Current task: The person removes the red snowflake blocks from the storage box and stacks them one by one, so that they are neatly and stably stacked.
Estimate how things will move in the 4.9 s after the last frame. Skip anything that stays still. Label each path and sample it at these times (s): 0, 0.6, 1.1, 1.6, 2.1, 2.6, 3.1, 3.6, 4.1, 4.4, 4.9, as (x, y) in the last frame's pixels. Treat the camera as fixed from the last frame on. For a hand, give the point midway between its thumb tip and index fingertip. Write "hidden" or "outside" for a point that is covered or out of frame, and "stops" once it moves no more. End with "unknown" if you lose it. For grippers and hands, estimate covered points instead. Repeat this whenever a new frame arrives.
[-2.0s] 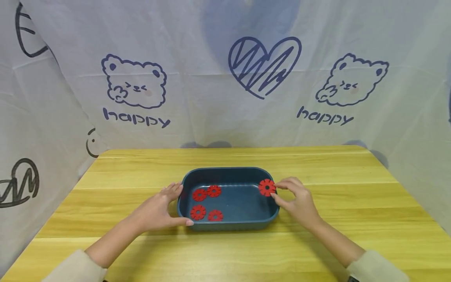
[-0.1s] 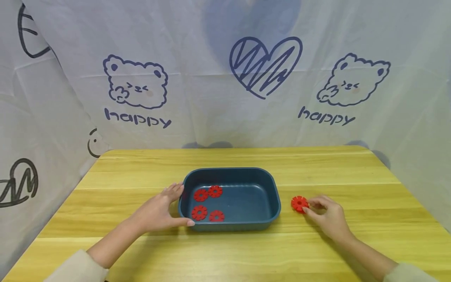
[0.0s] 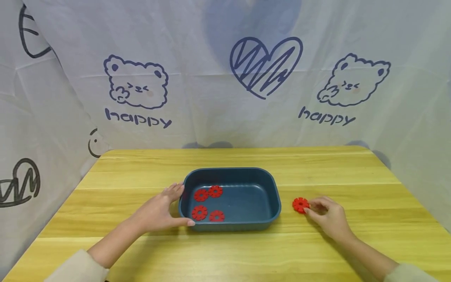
right hand: (300, 205) (300, 204) (300, 205) (300, 205) (300, 204) (300, 204) (302, 197) (288, 179) (267, 173) (256, 174) (237, 178)

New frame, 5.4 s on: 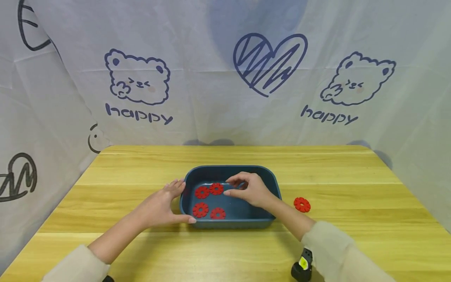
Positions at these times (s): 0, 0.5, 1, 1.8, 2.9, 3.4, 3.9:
red snowflake block: (218, 214) (218, 214) (218, 214) (218, 215) (227, 203) (234, 193) (245, 190)
right hand: (225, 186) (221, 207) (222, 209) (222, 210) (229, 199) (236, 191) (246, 189)

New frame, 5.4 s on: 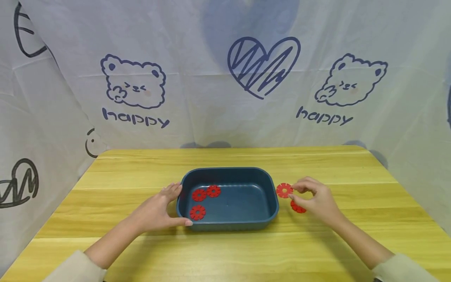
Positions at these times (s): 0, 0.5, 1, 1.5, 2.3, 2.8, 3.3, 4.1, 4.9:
red snowflake block: (285, 190) (293, 195) (297, 201) (298, 204) stops
right hand: (285, 191) (293, 195) (297, 199) (297, 202) (297, 203) (298, 204) (298, 204) (289, 178) (256, 173)

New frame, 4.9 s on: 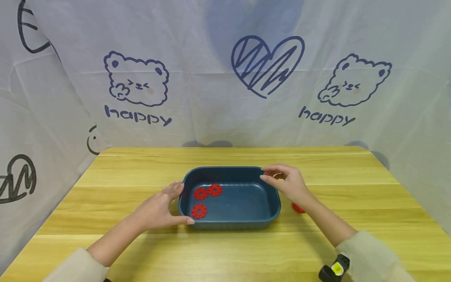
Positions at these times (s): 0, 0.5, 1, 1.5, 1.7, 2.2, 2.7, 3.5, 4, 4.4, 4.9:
red snowflake block: (215, 190) (215, 190) (215, 190) (215, 190) (215, 190) (216, 190) (215, 191) (216, 193) (218, 191) (223, 187) (231, 185)
right hand: (258, 172) (240, 173) (222, 179) (218, 183) (217, 185) (217, 188) (217, 188) (217, 190) (219, 188) (223, 186) (232, 184)

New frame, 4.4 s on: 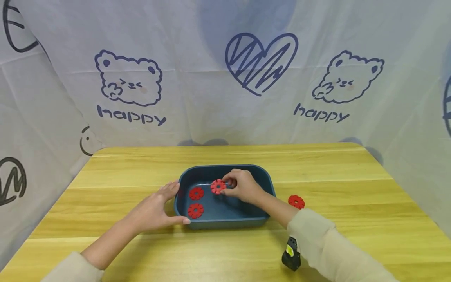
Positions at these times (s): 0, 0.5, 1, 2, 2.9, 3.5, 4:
red snowflake block: (218, 186) (227, 183) (236, 184) (261, 183) (287, 187) (294, 197) (296, 200)
right hand: (219, 185) (227, 183) (236, 184) (261, 183) (285, 189) (291, 197) (294, 199)

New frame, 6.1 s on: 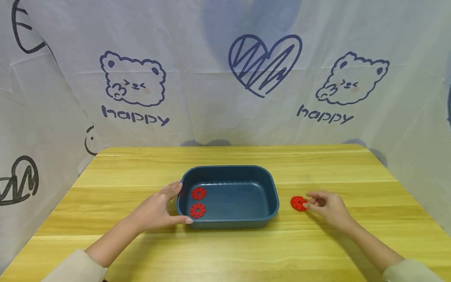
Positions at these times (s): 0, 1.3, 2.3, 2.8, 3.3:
right hand: (299, 197) (297, 203) (299, 192) (285, 174) (266, 171)

